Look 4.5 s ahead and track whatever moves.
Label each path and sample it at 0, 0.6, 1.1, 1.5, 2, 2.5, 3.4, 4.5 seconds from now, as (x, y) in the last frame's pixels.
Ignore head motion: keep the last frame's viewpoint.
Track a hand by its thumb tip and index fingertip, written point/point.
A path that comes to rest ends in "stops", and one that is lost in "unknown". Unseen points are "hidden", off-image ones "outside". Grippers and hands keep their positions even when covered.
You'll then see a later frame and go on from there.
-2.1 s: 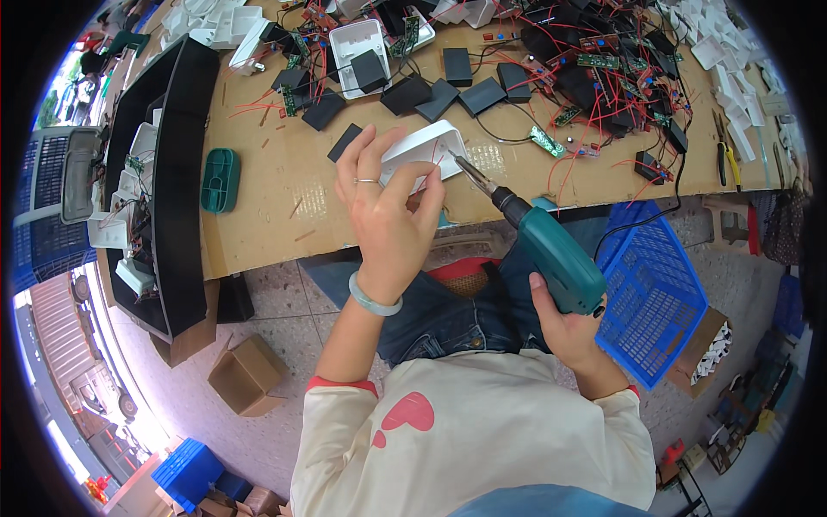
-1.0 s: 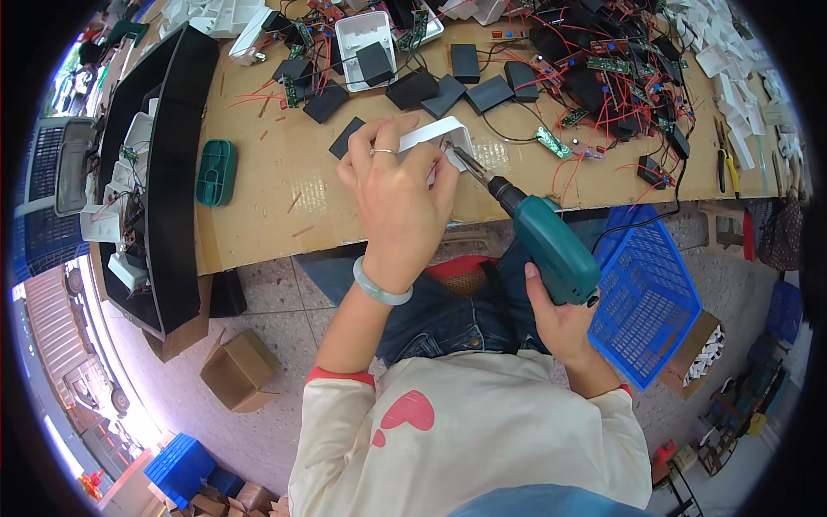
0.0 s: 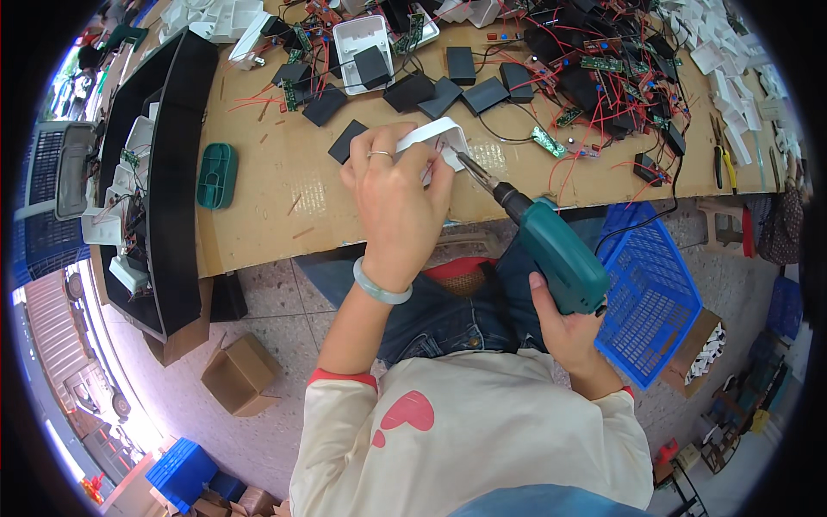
teal soldering gun: (550, 244) (596, 247) (627, 235) (628, 237) (627, 237) (629, 236) (620, 217) (622, 203)
white plastic housing: (426, 147) (427, 150) (426, 147) (428, 149) (425, 148) (416, 141) (64, 200) hidden
white plastic housing: (249, 40) (249, 40) (249, 40) (249, 40) (249, 40) (249, 40) (249, 40) (387, 140)
left hand: (438, 163)/(432, 158) (432, 166)/(427, 154) (430, 162)/(423, 155) (433, 164)/(427, 159) (430, 162)/(424, 157) (421, 150)/(409, 148) (65, 196)/(69, 208) (373, 131)/(381, 144)
right hand: (532, 278)/(544, 256) (566, 277)/(581, 258) (585, 264)/(600, 242) (588, 263)/(601, 240) (585, 264)/(599, 240) (586, 264)/(601, 240) (585, 251)/(596, 226) (584, 235)/(596, 214)

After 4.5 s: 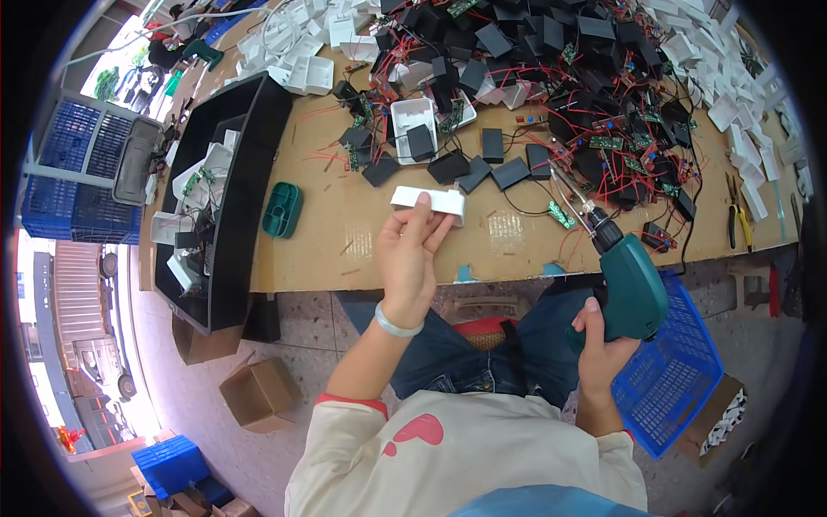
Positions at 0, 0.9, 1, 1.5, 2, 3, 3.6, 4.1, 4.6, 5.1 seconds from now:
teal soldering gun: (625, 269) (613, 274) (621, 282) (620, 299) (594, 318) (554, 296) (589, 320) (566, 311) (557, 302) (546, 290)
white plastic housing: (429, 206) (454, 202) stops
black module with wires and circuit board: (420, 142) (420, 142) (420, 142) (335, 228) (362, 228) (364, 240) stops
left hand: (418, 197)/(424, 209) (315, 143)/(327, 138) (314, 138)/(325, 135) (387, 202)/(397, 202) (456, 222)/(451, 217) (420, 234)/(424, 224) (456, 233)/(451, 225) (457, 231)/(456, 222) (455, 231)/(457, 224) (458, 213)/(453, 210)
right hand: (589, 298)/(602, 279) (579, 308)/(592, 284) (584, 312)/(597, 289) (582, 327)/(597, 306) (557, 343)/(568, 323) (538, 332)/(557, 317) (555, 343)/(565, 323) (541, 337)/(552, 321) (536, 329)/(546, 313) (524, 320)/(540, 301)

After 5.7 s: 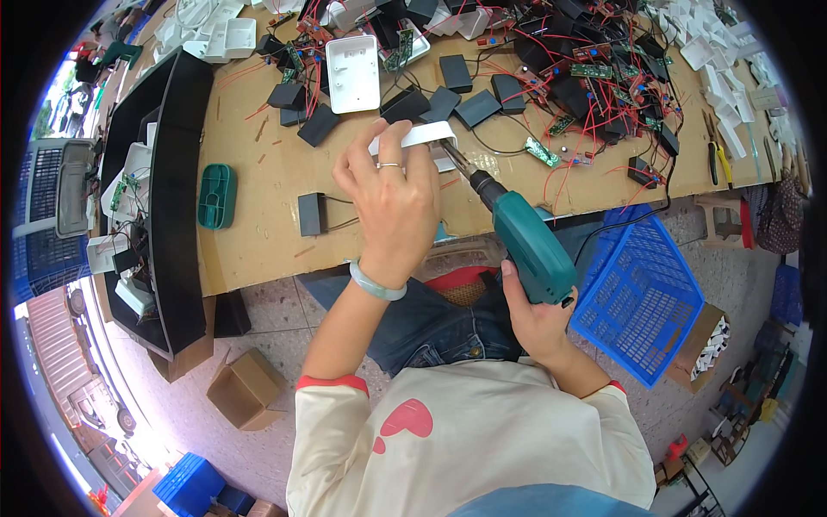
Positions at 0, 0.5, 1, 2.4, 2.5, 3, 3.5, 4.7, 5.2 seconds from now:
teal soldering gun: (522, 234) (523, 234) (517, 235) (555, 260) (560, 261) (574, 259) (556, 270) (513, 243) (515, 244)
left hand: (422, 161)/(417, 152) (422, 159)/(418, 146) (423, 159)/(417, 150) (423, 159)/(418, 149) (422, 159)/(417, 149) (443, 196)/(439, 186) (419, 176)/(415, 172) (423, 166)/(420, 162) (424, 165)/(420, 160)
right hand: (502, 270)/(520, 244) (504, 271)/(521, 245) (502, 273)/(519, 244) (523, 293)/(535, 272) (532, 290)/(545, 270) (541, 288)/(554, 269) (526, 302)/(537, 283) (499, 278)/(516, 251) (499, 278)/(516, 252)

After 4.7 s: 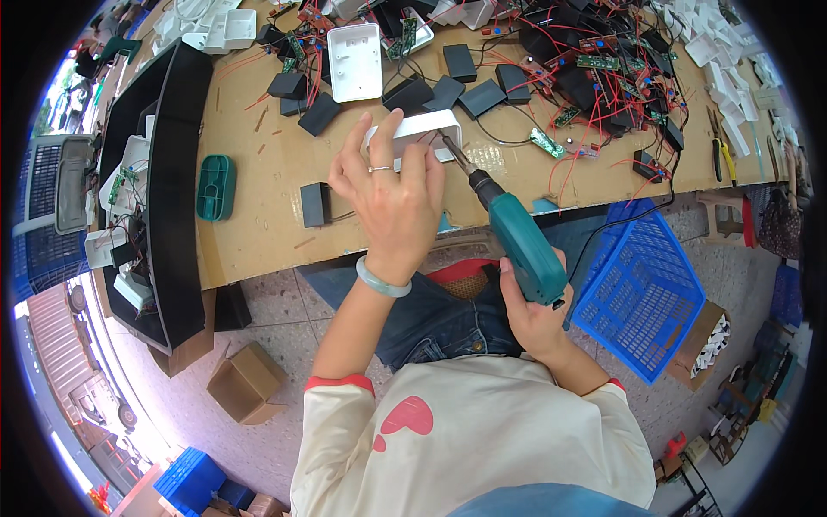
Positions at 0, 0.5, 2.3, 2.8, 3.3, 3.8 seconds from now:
teal soldering gun: (517, 235) (519, 237) (586, 253) (602, 237) (604, 222) (612, 215)
white plastic housing: (416, 140) (418, 140) (417, 136) (62, 194) hidden hidden
black module with wires and circuit board: (315, 204) (315, 204) (315, 204) (142, 176) hidden hidden
left hand: (427, 156)/(423, 152) (428, 156)/(423, 150) (423, 147)/(417, 145) (59, 208)/(64, 188) (151, 74)/(142, 58) (264, 71)/(240, 75)
right hand: (503, 271)/(520, 244) (503, 271)/(520, 244) (549, 280)/(562, 267) (564, 266)/(578, 246) (568, 257)/(578, 241) (575, 244)/(582, 235)

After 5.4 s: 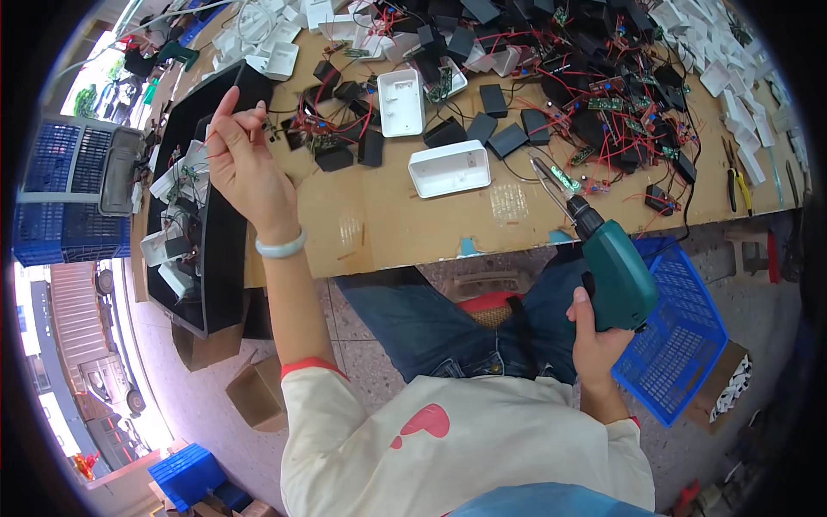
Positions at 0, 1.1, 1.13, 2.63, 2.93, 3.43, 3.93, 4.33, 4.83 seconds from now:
teal soldering gun: (610, 258) (566, 270) (563, 268) (540, 247) (542, 248) (544, 252) (549, 255) (540, 250) (538, 251)
pair of black modules with wires and circuit board: (339, 151) (350, 209) stops
tangle of black modules and red wires: (329, 114) (339, 141) stops
left hand: (221, 119)/(240, 90) (452, 190)/(448, 183) (452, 190)/(449, 183) (453, 181)/(454, 172) stops
right hand: (578, 290)/(588, 277) (543, 300)/(556, 284) (542, 297)/(556, 281) (524, 281)/(540, 259) stops

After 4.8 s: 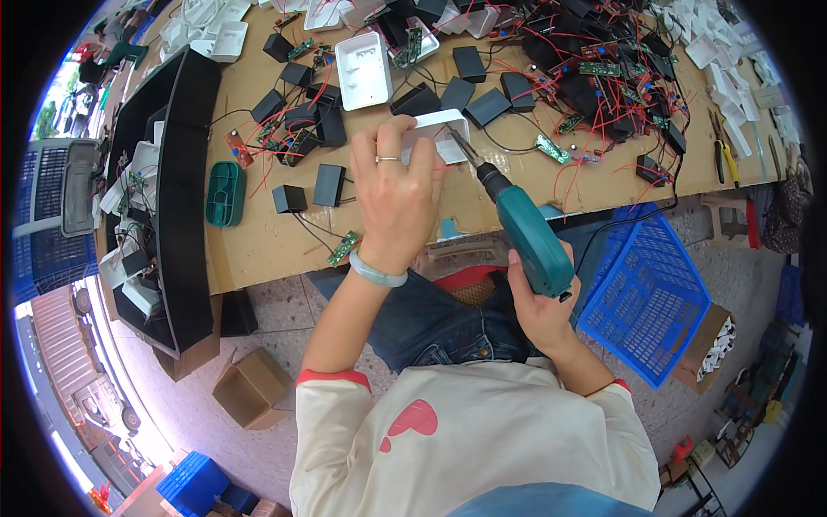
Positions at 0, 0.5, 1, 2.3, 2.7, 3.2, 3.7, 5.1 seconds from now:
teal soldering gun: (525, 226) (529, 230) (553, 249) (532, 230) (532, 227) (528, 226) (528, 232) (575, 258)
left hand: (426, 154)/(427, 145) (433, 159)/(423, 150) (432, 162)/(424, 150) (435, 148)/(429, 139) (435, 148)/(428, 141) (434, 150)/(429, 143) (434, 152)/(428, 143) (432, 188)/(425, 151)
right hand: (510, 262)/(529, 237) (511, 264)/(530, 239) (524, 279)/(539, 259) (510, 265)/(528, 242) (510, 263)/(528, 239) (509, 266)/(525, 241) (512, 269)/(529, 243) (538, 289)/(550, 273)

